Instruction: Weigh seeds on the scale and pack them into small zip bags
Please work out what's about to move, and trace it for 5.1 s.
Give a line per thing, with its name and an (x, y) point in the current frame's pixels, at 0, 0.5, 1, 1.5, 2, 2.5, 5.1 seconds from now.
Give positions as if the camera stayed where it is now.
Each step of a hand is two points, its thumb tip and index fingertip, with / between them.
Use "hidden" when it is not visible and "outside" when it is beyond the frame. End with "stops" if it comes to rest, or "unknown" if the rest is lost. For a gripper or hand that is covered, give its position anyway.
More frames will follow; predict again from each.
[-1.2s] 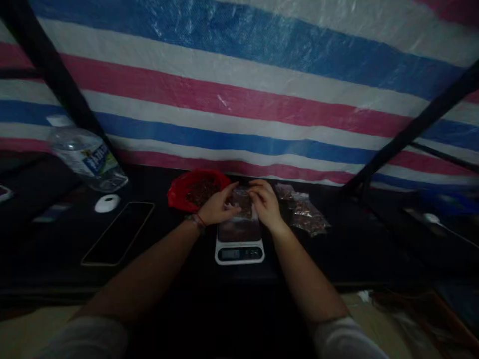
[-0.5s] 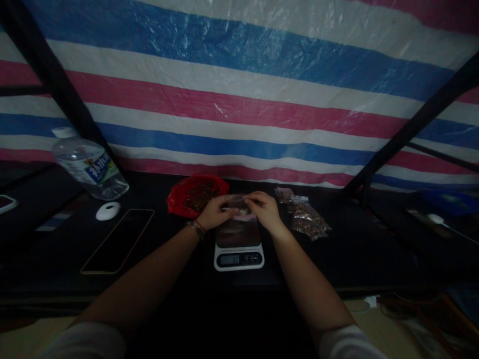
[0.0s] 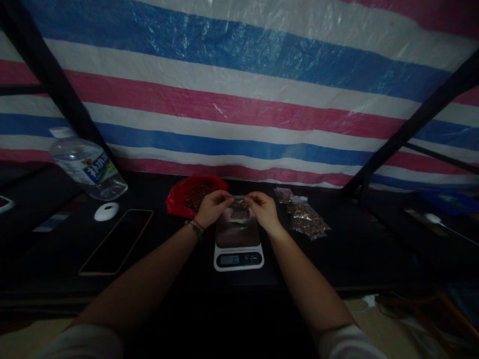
filled clear zip bag of seeds: (239, 207) (238, 208) (238, 214) (241, 207) (250, 197) (253, 196) hidden
left hand: (233, 200)/(232, 199) (233, 200)/(232, 200) (237, 204)/(237, 205) (240, 196)/(241, 195) (261, 281)/(258, 256) (273, 287)/(257, 257) (182, 182)/(172, 178)
right hand: (246, 199)/(245, 199) (244, 201)/(243, 201) (241, 205)/(240, 207) (249, 196)/(247, 197) (263, 188)/(257, 187) (267, 186)/(260, 184) (235, 197)/(229, 183)

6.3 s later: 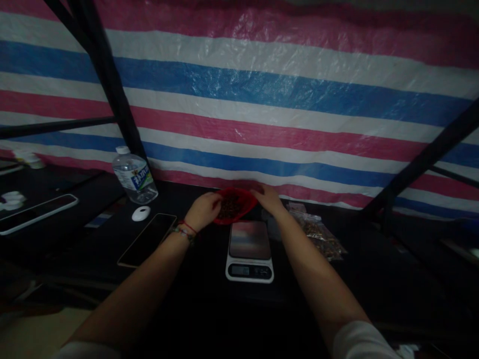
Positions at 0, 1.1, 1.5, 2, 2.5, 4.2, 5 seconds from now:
small clear measuring cup: hidden hidden hidden hidden hidden (239, 204) (256, 224)

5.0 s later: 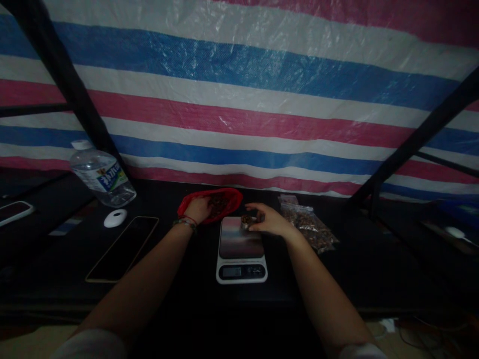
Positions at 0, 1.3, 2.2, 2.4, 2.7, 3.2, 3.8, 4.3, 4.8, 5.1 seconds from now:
left hand: (213, 205)/(213, 201) (197, 188)/(195, 193) (223, 211)/(226, 205) (221, 214)/(217, 201) (219, 208)/(217, 204) (218, 209)/(216, 207) (227, 213)/(227, 212) (242, 242)/(245, 240) (229, 212)/(232, 211) (215, 205)/(215, 202)
right hand: (252, 226)/(247, 207) (229, 187)/(226, 188) (267, 194)/(263, 196) (273, 198)/(268, 199) (275, 200)/(271, 200) (274, 202)/(269, 201) (273, 201)/(269, 201) (271, 203)/(267, 202) (264, 206)/(261, 205) (263, 208)/(259, 207)

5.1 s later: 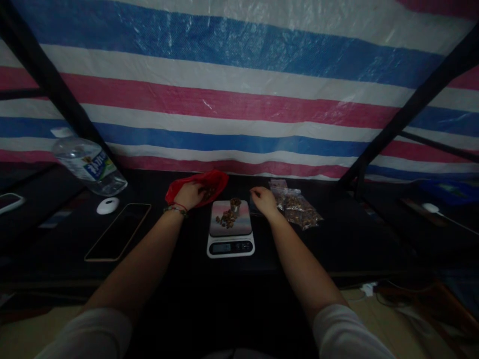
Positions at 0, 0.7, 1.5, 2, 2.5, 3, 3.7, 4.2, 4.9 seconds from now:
small clear zip bag: (255, 205) (255, 202) (254, 199) (242, 187) (215, 184) (215, 186) (216, 191) (213, 188) (216, 196)
left hand: (207, 190)/(207, 188) (204, 194)/(204, 193) (204, 191)/(208, 190) (224, 195)/(225, 195) (223, 196)/(220, 195) (221, 196)/(223, 194) (222, 197)/(224, 198) (224, 199)/(222, 198) (219, 199)/(221, 202)
right hand: (253, 192)/(249, 191) (254, 207)/(249, 198) (255, 205)/(251, 202) (251, 187)/(246, 185) (226, 188)/(220, 184) (226, 199)/(218, 190) (227, 198)/(219, 192) (226, 199)/(223, 199) (223, 199)/(224, 203)

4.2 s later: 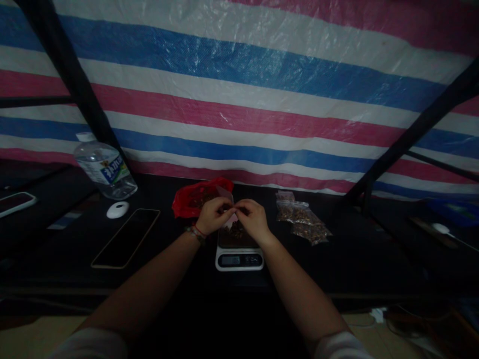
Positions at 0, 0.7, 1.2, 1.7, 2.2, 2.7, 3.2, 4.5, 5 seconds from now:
small clear measuring cup: (245, 216) (245, 216) (245, 216) (245, 216) (245, 216) (245, 216) (245, 216) (240, 205) (243, 205)
small clear zip bag: (227, 197) (230, 206) (232, 207) (235, 209) (234, 203) (229, 208) (226, 203) (232, 208) (232, 208)
left hand: (234, 209)/(232, 208) (229, 209)/(231, 212) (232, 209)/(232, 213) (231, 211)/(231, 216) (238, 214)/(241, 197) (235, 217)/(236, 196) (233, 212)/(230, 191) (240, 217)/(238, 202) (237, 215)/(237, 203)
right hand: (236, 209)/(233, 209) (234, 209)/(234, 213) (236, 210)/(235, 214) (242, 208)/(235, 209) (238, 206)/(233, 202) (238, 206)/(231, 201) (251, 206)/(248, 196) (241, 212)/(239, 196) (246, 213)/(243, 191)

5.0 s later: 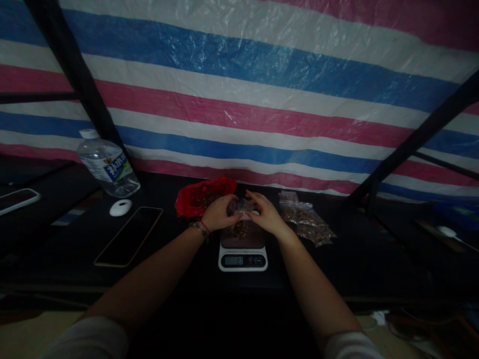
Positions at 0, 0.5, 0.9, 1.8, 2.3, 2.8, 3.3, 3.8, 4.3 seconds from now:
small clear measuring cup: (246, 204) (263, 204) stops
small clear zip bag: (235, 207) (221, 196) (221, 197) (225, 198) (231, 208) (231, 209) (233, 213) (230, 210) (231, 207)
handful of brown seeds: (239, 229) (239, 229) (238, 230) (243, 221) (242, 223) (243, 221) (242, 212) hidden hidden
left hand: (240, 215)/(241, 202) (227, 198)/(224, 187) (227, 197)/(226, 189) (231, 202)/(230, 191) (239, 218)/(241, 201) (240, 220)/(242, 201) (241, 222)/(244, 208) (237, 216)/(241, 205) (237, 212)/(239, 201)
right hand: (249, 212)/(246, 191) (262, 209)/(261, 197) (237, 224)/(232, 218) (241, 231)/(238, 217) (247, 227)/(240, 224) (247, 222)/(242, 223) (239, 213)/(233, 210) (233, 209)/(228, 204) (240, 203)/(231, 202)

